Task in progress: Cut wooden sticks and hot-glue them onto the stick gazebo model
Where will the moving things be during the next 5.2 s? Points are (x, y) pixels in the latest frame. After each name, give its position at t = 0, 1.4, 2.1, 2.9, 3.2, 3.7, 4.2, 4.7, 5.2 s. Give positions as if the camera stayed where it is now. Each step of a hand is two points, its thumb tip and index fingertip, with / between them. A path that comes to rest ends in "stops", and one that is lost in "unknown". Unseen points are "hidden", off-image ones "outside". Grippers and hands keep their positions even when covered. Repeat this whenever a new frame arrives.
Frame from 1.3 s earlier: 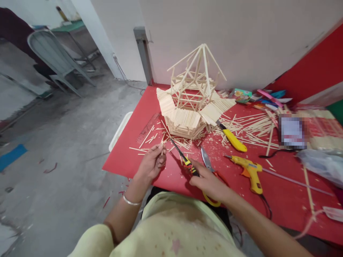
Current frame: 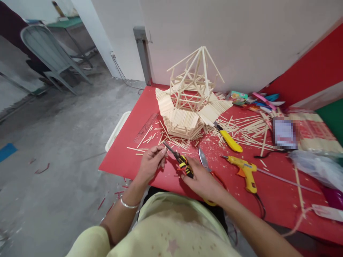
black and yellow snips: (182, 164) (183, 166) (184, 168) (188, 171) (190, 173) (191, 172) (183, 161) stops
yellow-handled scissors: (207, 171) (207, 171) (207, 171) (207, 171) (207, 171) (207, 171) (207, 171) (207, 172) (226, 179)
short wooden stick: (163, 149) (167, 154) (170, 160) (170, 149) (171, 148) (170, 148) (173, 149) (190, 146) (203, 149)
left hand: (166, 150)/(166, 151) (169, 156)/(168, 164) (169, 160)/(171, 165) (170, 153)/(171, 159) (173, 154)/(172, 160) (173, 154)/(171, 162) (173, 153)/(174, 153) (189, 149)/(190, 151) (203, 152)/(202, 151)
right hand: (184, 174)/(180, 159) (184, 172)/(182, 155) (188, 176)/(182, 157) (195, 183)/(186, 171) (196, 186)/(188, 178) (197, 182)/(192, 168) (184, 168)/(190, 152) (214, 188)/(214, 170) (222, 188)/(230, 171)

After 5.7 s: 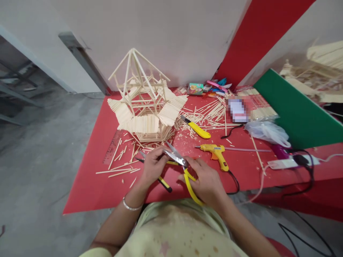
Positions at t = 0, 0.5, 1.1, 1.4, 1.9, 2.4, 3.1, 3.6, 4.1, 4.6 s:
left hand: (170, 155)/(173, 155) (170, 156)/(173, 158) (170, 157)/(174, 159) (172, 159)/(174, 159) (170, 158)/(174, 158) (171, 157)/(175, 161) (166, 150)/(164, 150) (171, 158)/(170, 156) (173, 157)/(174, 159) (173, 158)/(174, 158)
right hand: (184, 173)/(185, 158) (183, 175)/(182, 164) (186, 174)/(187, 161) (186, 174)/(187, 161) (187, 175)/(187, 161) (186, 176)/(186, 163) (189, 173)/(191, 160) (185, 173)/(186, 159) (184, 173)/(187, 158) (181, 173)/(182, 161)

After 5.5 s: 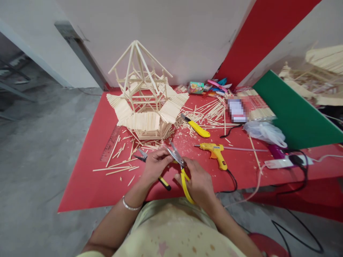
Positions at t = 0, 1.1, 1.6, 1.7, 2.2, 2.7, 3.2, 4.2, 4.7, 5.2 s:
yellow-handled scissors: (183, 168) (183, 169) (184, 171) (184, 171) (186, 180) stops
short wooden stick: (172, 155) (173, 156) (174, 158) (174, 158) (177, 162) (177, 160) (178, 162) (177, 163) (177, 161) (178, 160)
left hand: (173, 157)/(174, 158) (174, 158)/(174, 157) (175, 158)/(175, 159) (175, 159)/(175, 160) (178, 164)/(178, 163) (177, 162)/(179, 162) (177, 164)/(179, 163) (176, 164)/(180, 164) (176, 162)/(178, 162) (178, 163)/(178, 161)
right hand: (180, 173)/(182, 159) (181, 172)/(182, 160) (180, 173)/(183, 160) (179, 174)/(182, 161) (181, 179)/(182, 170) (182, 182)/(185, 168) (182, 181)/(185, 173) (183, 182)/(187, 175) (185, 180)/(188, 170) (181, 180)/(187, 172)

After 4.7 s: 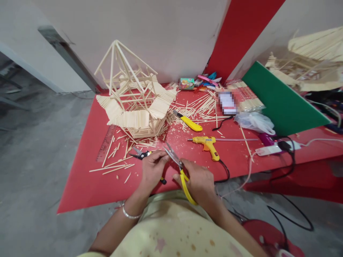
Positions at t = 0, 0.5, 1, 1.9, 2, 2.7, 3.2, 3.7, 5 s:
yellow-handled scissors: (182, 170) (181, 172) (182, 159) (173, 155) (173, 155) (173, 155) (173, 155) (182, 156) (180, 163)
short wooden stick: (169, 155) (170, 154) (161, 148) (149, 121) (150, 120) (149, 122) (150, 121) (161, 139) (171, 153)
left hand: (168, 156)/(170, 155) (169, 157)/(170, 155) (162, 148)/(161, 149) (149, 124)/(151, 132) (148, 122)/(150, 129) (149, 117)/(149, 123) (150, 119)/(149, 125) (161, 140)/(162, 141) (171, 153)/(174, 154)
right hand: (178, 172)/(181, 163) (175, 173)/(181, 165) (186, 164)/(189, 156) (151, 127)/(149, 130) (151, 125)/(149, 130) (149, 127)/(148, 127) (150, 129)/(148, 127) (190, 166)/(188, 154) (181, 167)/(178, 154)

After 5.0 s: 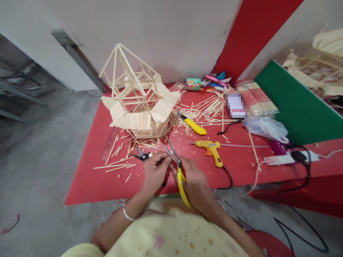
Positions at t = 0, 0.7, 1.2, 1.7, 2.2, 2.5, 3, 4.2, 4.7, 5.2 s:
yellow-handled scissors: (180, 168) (180, 178) (180, 177) (179, 179) (187, 170) (185, 168) (181, 168) stops
short wooden stick: (170, 158) (170, 164) (166, 165) (166, 166) (165, 162) (163, 157) (153, 136) (150, 125) (150, 126) (150, 122)
left hand: (171, 158)/(173, 159) (171, 166)/(172, 165) (168, 166)/(168, 166) (168, 168)/(169, 169) (165, 164)/(166, 164) (163, 158)/(162, 159) (154, 138)/(155, 139) (150, 121)/(151, 125) (150, 122)/(150, 126) (149, 121)/(147, 128)
right hand: (180, 172)/(178, 158) (183, 181)/(177, 173) (182, 182)/(179, 166) (180, 182)/(175, 171) (188, 175)/(188, 164) (187, 175)/(191, 165) (163, 153)/(164, 156) (150, 130)/(149, 129) (150, 130)/(148, 129) (155, 135)/(152, 123)

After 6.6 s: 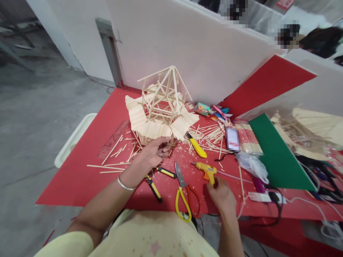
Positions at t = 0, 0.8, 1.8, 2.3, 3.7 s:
short wooden stick: (172, 136) (170, 137) (170, 138) (169, 138) (172, 144)
yellow hot glue gun: (208, 171) hidden (191, 123) (189, 122) (187, 121)
left hand: (170, 140)/(170, 141) (170, 142)/(169, 143) (169, 143)/(171, 145) (168, 143)/(170, 145) (173, 148)/(172, 151)

